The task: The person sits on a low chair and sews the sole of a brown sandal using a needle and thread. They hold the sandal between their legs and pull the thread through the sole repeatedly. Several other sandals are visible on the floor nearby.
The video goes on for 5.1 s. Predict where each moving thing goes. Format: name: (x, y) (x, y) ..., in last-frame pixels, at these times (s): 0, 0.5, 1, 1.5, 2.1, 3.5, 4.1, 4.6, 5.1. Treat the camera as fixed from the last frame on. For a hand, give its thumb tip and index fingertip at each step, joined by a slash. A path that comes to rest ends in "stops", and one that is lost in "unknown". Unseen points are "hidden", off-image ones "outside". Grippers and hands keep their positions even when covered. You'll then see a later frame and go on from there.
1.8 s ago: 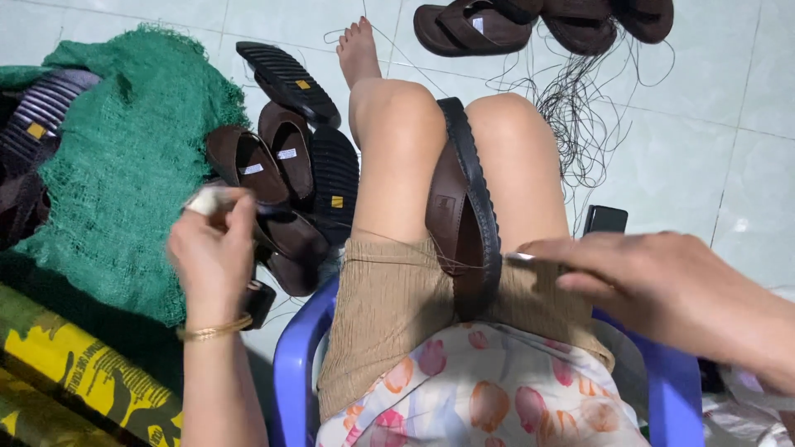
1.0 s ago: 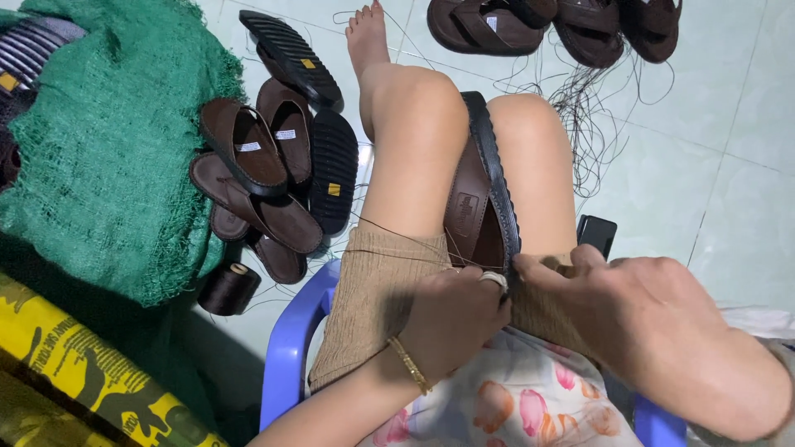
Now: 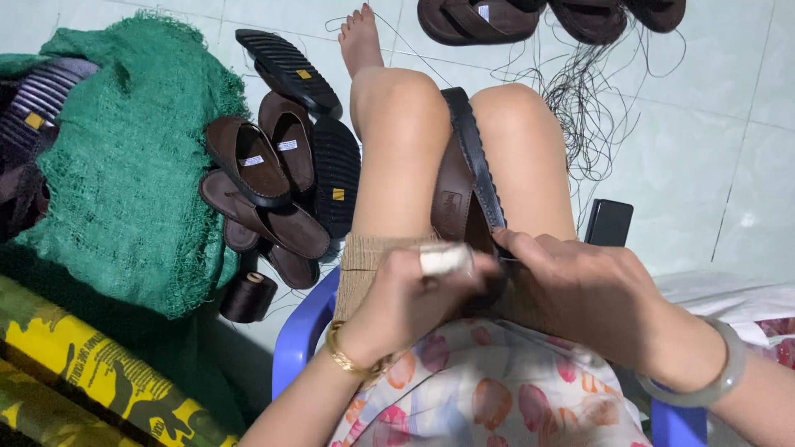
sewing awl with hooked needle: (517, 261) (535, 259) (607, 276) (567, 263) hidden (580, 244) (531, 252) (525, 254) (516, 253)
dark sewing thread: (429, 243) (487, 257) (536, 257) (483, 246) (424, 223) (552, 221) (420, 235) (404, 241) (404, 241)
left hand: (481, 287)/(491, 277) (480, 282)/(497, 228) (487, 255)/(466, 267) (456, 243)/(431, 215) (531, 286)/(530, 267) (507, 207)/(487, 207) (425, 293)/(407, 305) (512, 302)/(466, 302) (500, 290)/(484, 298)
right hand: (494, 281)/(507, 235) (581, 279)/(508, 234) (679, 322)/(614, 270) (547, 265)/(556, 282) (557, 282)/(512, 275) (540, 231)/(543, 255) (564, 272)/(518, 247) (573, 278)/(515, 247) (572, 269)/(506, 233)

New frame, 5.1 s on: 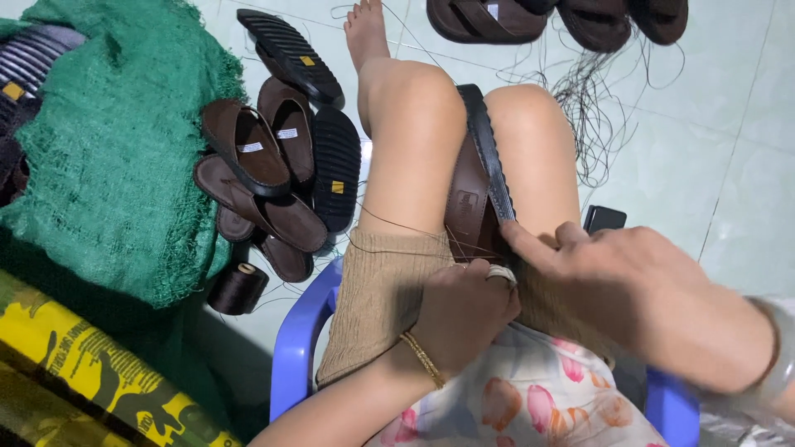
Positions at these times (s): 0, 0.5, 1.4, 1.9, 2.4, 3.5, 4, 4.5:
brown sandal with black sole: (479, 199) (480, 194) (497, 187) (501, 186) (493, 187) (506, 190) (497, 182) (497, 182)
sewing awl with hooked needle: (535, 254) (527, 253) (537, 250) hidden hidden hidden (587, 242) (534, 242)
dark sewing thread: (422, 238) (422, 238) (483, 245) (494, 248) (526, 253) (570, 218) (440, 220) (512, 216)
left hand: (513, 289)/(496, 296) (529, 284)/(487, 288) (487, 248)/(499, 239) (506, 256)/(533, 216) (499, 239)/(488, 240) (500, 235)/(488, 188) (409, 159)/(388, 136) (489, 119)/(477, 148)
right hand: (590, 273)/(526, 234) (529, 273)/(508, 218) (552, 259)/(522, 231) (640, 282)/(537, 241) (626, 305)/(578, 289) (699, 204)/(708, 165) (553, 235)/(556, 248) (514, 223)/(520, 261)

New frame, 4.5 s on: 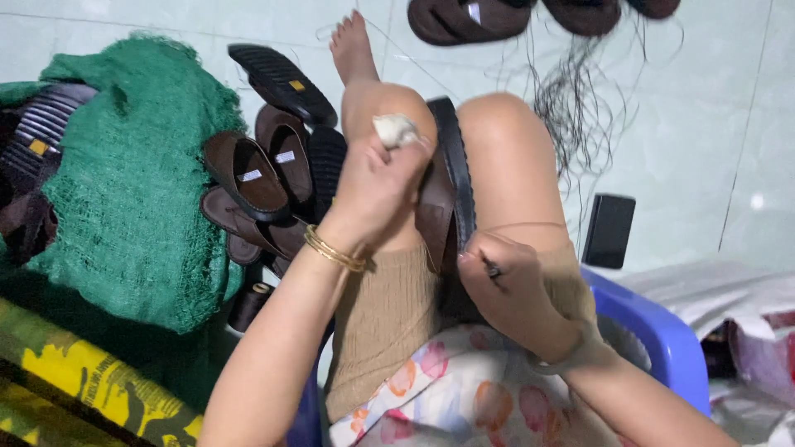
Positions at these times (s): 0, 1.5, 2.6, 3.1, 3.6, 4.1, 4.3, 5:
brown sandal with black sole: (447, 209) (500, 226) (475, 219) (467, 212) (487, 218) (487, 218) (487, 219) (503, 221)
sewing awl with hooked needle: (492, 268) (541, 278) hidden (502, 301) (526, 304) (539, 305) (545, 305) (595, 322)
dark sewing thread: (503, 227) (382, 287) (382, 287) (382, 287) (400, 288) (383, 287) (488, 292) (507, 299)
left hand: (435, 154)/(428, 182) (330, 293)/(304, 284) (504, 330)/(459, 286) (493, 328)/(460, 268) (496, 362)/(508, 343) (489, 310)/(495, 279) (502, 306)/(522, 269) (488, 304)/(465, 282)
right hand: (469, 252)/(481, 287) (514, 283)/(506, 228) (563, 360)/(518, 302) (515, 326)/(509, 312) (568, 322)/(557, 311) (555, 327)/(528, 285) (640, 336)/(558, 304) (570, 330)/(558, 327)

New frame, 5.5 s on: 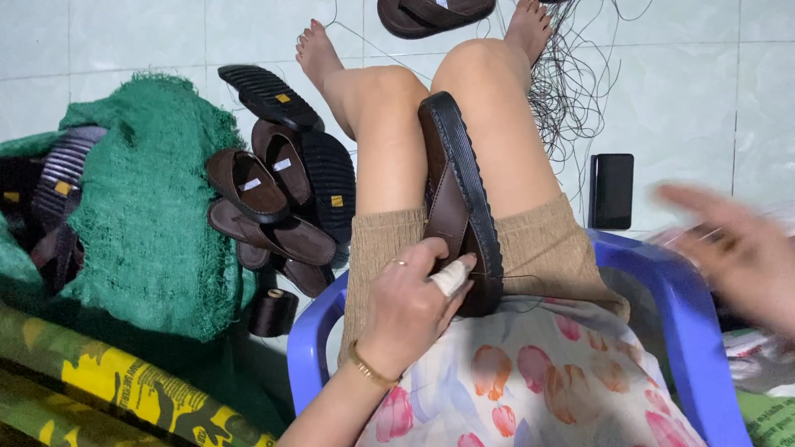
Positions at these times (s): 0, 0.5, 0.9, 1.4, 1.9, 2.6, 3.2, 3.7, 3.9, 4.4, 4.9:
brown sandal with black sole: (461, 205) (456, 208) (456, 208) (456, 208) (456, 208) (454, 201) (449, 195) (449, 192) (444, 203) (451, 204) (458, 203)
sewing awl with hooked needle: (708, 236) (547, 273) (542, 279) (570, 266) (496, 275) (497, 276) (492, 273) (489, 271) (495, 273) (507, 274) (538, 275)
dark sewing thread: (528, 277) (448, 279) (453, 262) (506, 268) (443, 279) (344, 285) (344, 285) (344, 285) (340, 290) (375, 283) (514, 267)
left hand: (468, 277)/(467, 256) (418, 263)/(421, 261) (383, 174)/(391, 200) (481, 282)/(448, 288) (388, 272)/(369, 267) (475, 310)/(433, 271) (475, 303)/(435, 265) (474, 305)/(440, 251) (448, 289)/(441, 280) (462, 286)/(455, 288) (477, 284)/(487, 236)
right hand: (656, 243)/(644, 201) (514, 269)/(532, 282) (506, 281)/(516, 293) (517, 267)/(525, 281) (534, 306)/(491, 269) (543, 308)/(499, 267) (526, 306)/(486, 275) (503, 289)/(489, 274) (509, 296)/(500, 283) (517, 286)/(486, 252) (680, 268)/(585, 256)

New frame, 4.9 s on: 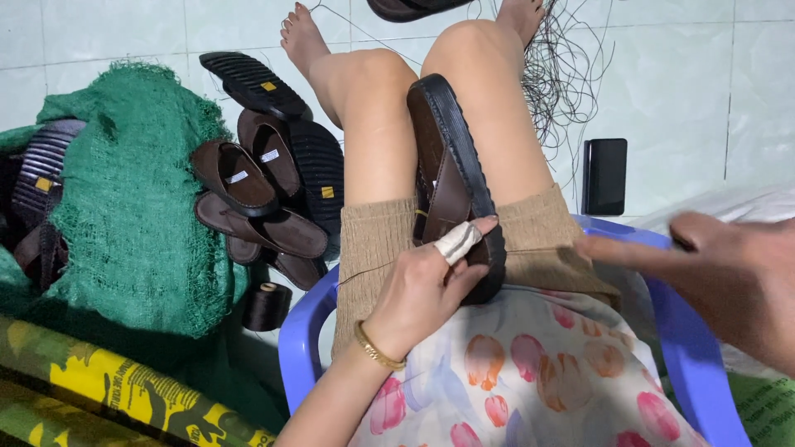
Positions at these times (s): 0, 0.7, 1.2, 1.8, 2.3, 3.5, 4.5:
brown sandal with black sole: (456, 189) (448, 188) (432, 205) (419, 200) stops
sewing awl with hooked needle: (541, 260) (595, 261) (492, 277) hidden hidden (444, 277) (455, 275)
dark sewing thread: (515, 252) (516, 275) (370, 244) (326, 260) (324, 283) (348, 277) (393, 270)
left hand: (478, 271)/(488, 221) (511, 277)/(481, 207) (397, 269)/(410, 254) (423, 299)/(386, 263) (422, 300)/(390, 323) (244, 263)/(211, 225) (400, 286)/(390, 280)
right hand: (685, 248)/(589, 239) (546, 258)/(545, 278) (494, 280)/(453, 254) (525, 308)/(466, 292) (483, 269)/(410, 246) (460, 294)/(427, 248) (463, 286)/(428, 244)

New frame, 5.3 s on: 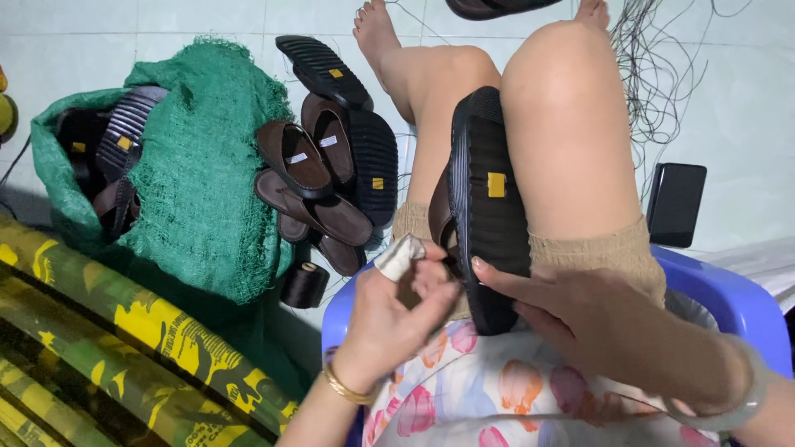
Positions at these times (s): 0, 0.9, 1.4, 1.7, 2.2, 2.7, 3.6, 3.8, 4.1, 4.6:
sewing awl with hooked needle: hidden (551, 297) (573, 278) (582, 283) (501, 284) (484, 278) (490, 271) hidden hidden hidden
dark sewing thread: (441, 267) (409, 262) (401, 264) (402, 261) (391, 253) stops
left hand: (460, 296)/(450, 262) (492, 309)/(466, 221) (493, 330)/(463, 219) (488, 314)/(466, 224) (475, 305)/(436, 218) (471, 313)/(442, 219) (468, 314)/(449, 217) (469, 312)/(451, 215) (467, 309)/(447, 213) (480, 313)/(455, 213)
right hand: (532, 310)/(483, 272) (521, 294)/(526, 297) (525, 287)/(530, 300) (551, 290)/(559, 306) (543, 307)/(505, 265) (522, 305)/(476, 268) (514, 285)/(470, 245) (507, 272)/(476, 243) (495, 274)/(472, 242) (509, 279)/(495, 238)

